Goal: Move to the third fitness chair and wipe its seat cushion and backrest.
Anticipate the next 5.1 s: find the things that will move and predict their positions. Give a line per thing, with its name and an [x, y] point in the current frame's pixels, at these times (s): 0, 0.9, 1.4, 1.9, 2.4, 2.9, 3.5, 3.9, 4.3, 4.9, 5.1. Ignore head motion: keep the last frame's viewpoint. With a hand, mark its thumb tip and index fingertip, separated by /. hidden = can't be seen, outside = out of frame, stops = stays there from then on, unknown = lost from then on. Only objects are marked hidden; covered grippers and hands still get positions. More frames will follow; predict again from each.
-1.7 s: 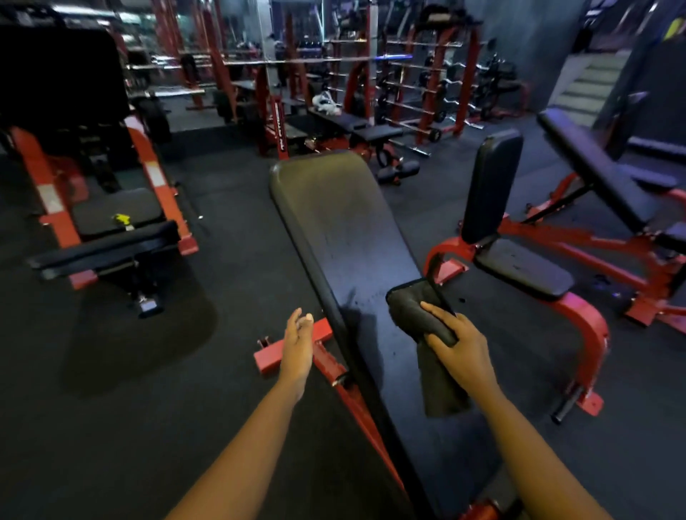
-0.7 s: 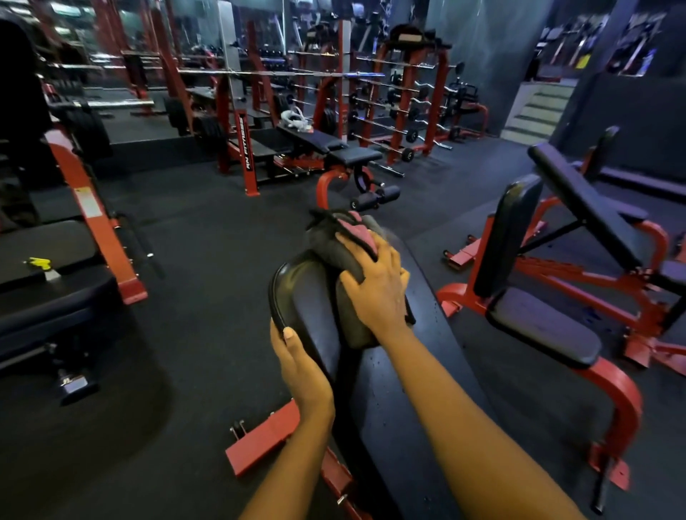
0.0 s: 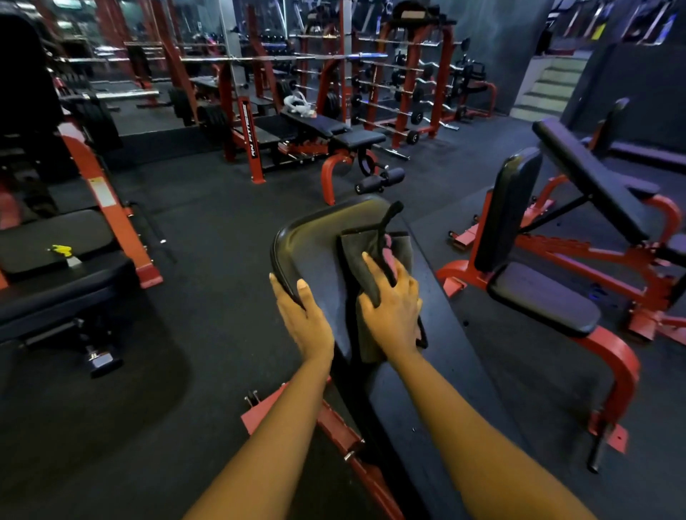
grey and pink cleaning cloth: [376, 281] [446, 302] [451, 359] [435, 422] [530, 451] [488, 496] outside outside outside outside outside
left hand: [302, 283]/[273, 277] [389, 350]/[391, 321] [391, 358]/[389, 328] [427, 402]/[435, 369] [433, 443]/[444, 411] [442, 454]/[465, 415] outside outside outside outside outside
right hand: [360, 301]/[365, 259] [445, 305]/[460, 279] [430, 366]/[451, 333] [421, 420]/[447, 388] [533, 443]/[549, 425] [465, 505]/[494, 470] outside outside outside/[573, 503] outside outside

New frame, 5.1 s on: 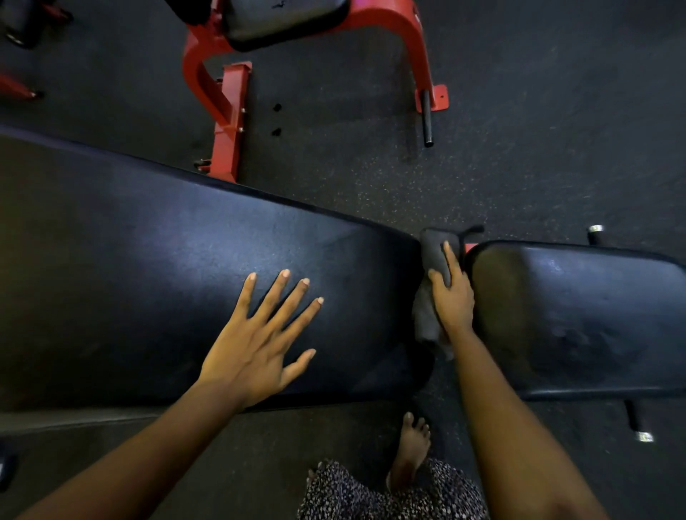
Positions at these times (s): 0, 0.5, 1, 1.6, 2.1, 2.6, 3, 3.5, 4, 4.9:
grey and pink cleaning cloth: [437, 281] [439, 319] [420, 387] [258, 421] [54, 514] [67, 396] outside outside outside outside
left hand: [311, 349]/[312, 297] [311, 347]/[311, 295] [314, 352]/[320, 294] [75, 433]/[82, 359] outside outside outside outside outside outside
right hand: [434, 271]/[447, 245] [431, 313]/[452, 296] [418, 365]/[440, 362] [261, 409]/[320, 414] outside/[45, 471] [150, 437]/[8, 476] outside outside outside outside

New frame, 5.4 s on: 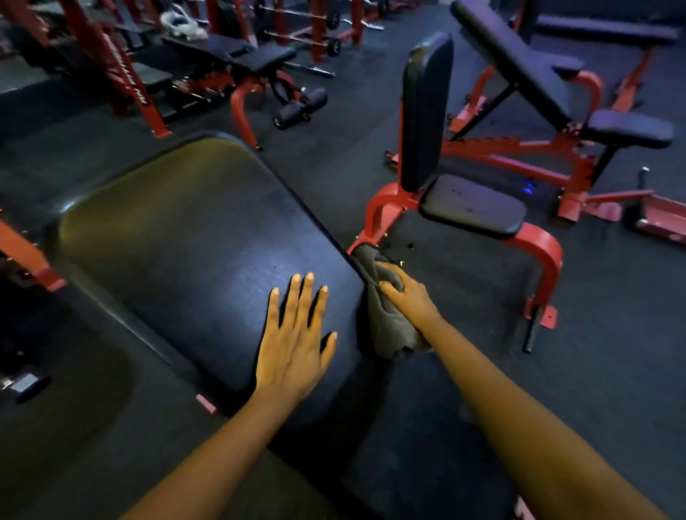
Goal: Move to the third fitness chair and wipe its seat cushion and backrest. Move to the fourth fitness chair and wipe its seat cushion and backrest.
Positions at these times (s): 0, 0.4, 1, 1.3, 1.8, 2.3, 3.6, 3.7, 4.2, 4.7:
grey and pink cleaning cloth: [386, 300] [438, 363] [513, 441] [499, 437] [517, 516] outside hidden hidden hidden hidden
left hand: [327, 332]/[313, 289] [416, 415]/[420, 366] [491, 475]/[504, 438] [485, 493]/[480, 449] [479, 494]/[480, 449] [480, 500]/[494, 465] outside outside unknown
right hand: [381, 285]/[377, 264] [434, 350]/[430, 332] [509, 420]/[502, 398] [497, 417]/[493, 410] [520, 499]/[533, 490] outside unknown

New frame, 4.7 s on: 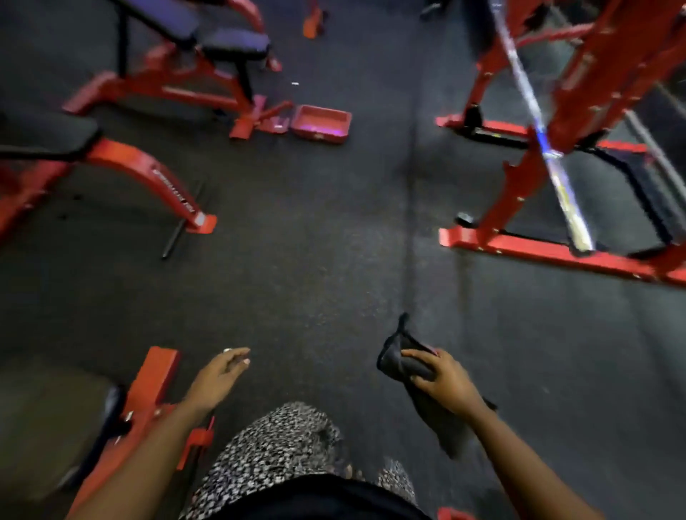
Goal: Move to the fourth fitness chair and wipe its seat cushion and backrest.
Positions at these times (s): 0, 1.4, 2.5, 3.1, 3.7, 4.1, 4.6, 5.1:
grey and pink cleaning cloth: [423, 381] [95, 98] outside [30, 107] [38, 137] [80, 115] [64, 101] [50, 105]
left hand: [242, 367]/[246, 357] [23, 147]/[28, 160] outside outside outside [38, 120]/[33, 124] [47, 121]/[38, 121] [49, 125]/[39, 123]
right hand: [403, 370]/[396, 343] [81, 97]/[65, 90] outside [22, 109]/[13, 97] [40, 149]/[20, 137] [76, 117]/[69, 106] [55, 98]/[46, 91] [39, 105]/[35, 96]

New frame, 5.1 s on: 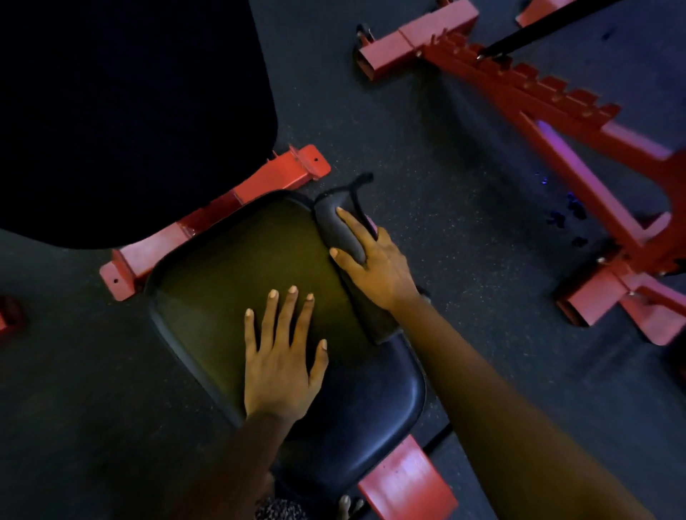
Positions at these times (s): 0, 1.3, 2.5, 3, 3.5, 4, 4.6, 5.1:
grey and pink cleaning cloth: [359, 255] [315, 507] [235, 382] [191, 280] [263, 242] [268, 320] hidden outside
left hand: [320, 338]/[303, 297] [277, 401]/[298, 353] [79, 399]/[149, 375] [148, 340]/[182, 337] [165, 335]/[177, 335] [88, 336]/[95, 322] unknown
right hand: [335, 248]/[344, 204] [302, 483]/[352, 517] [212, 425]/[205, 420] [184, 303]/[144, 287] [258, 254]/[229, 224] [263, 324]/[244, 267] unknown

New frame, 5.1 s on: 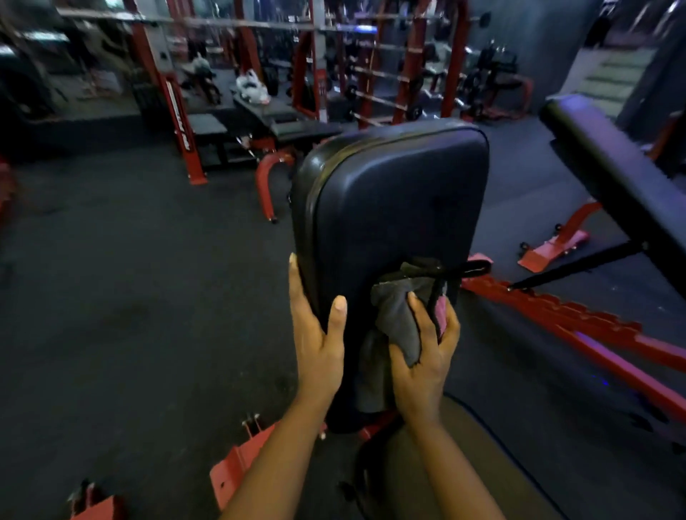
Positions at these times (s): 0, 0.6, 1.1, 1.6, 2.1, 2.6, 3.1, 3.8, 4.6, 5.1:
grey and pink cleaning cloth: [403, 327] [401, 337] [387, 238] [489, 192] [402, 298] [412, 309] [449, 319] [396, 396] [395, 422] [441, 386]
left hand: [342, 293]/[297, 253] [349, 312]/[300, 266] [346, 292]/[305, 224] [340, 284]/[305, 232] [346, 280]/[307, 221] [353, 339]/[310, 290] [383, 377]/[319, 328] [370, 413]/[318, 369] [360, 399]/[314, 369] [360, 378]/[322, 329]
right hand: [395, 334]/[413, 295] [394, 336]/[410, 296] [361, 247]/[367, 179] [474, 189]/[502, 142] [356, 312]/[376, 268] [400, 311]/[420, 277] [429, 320]/[461, 287] [389, 406]/[406, 372] [360, 446]/[380, 409] [430, 394]/[436, 359]

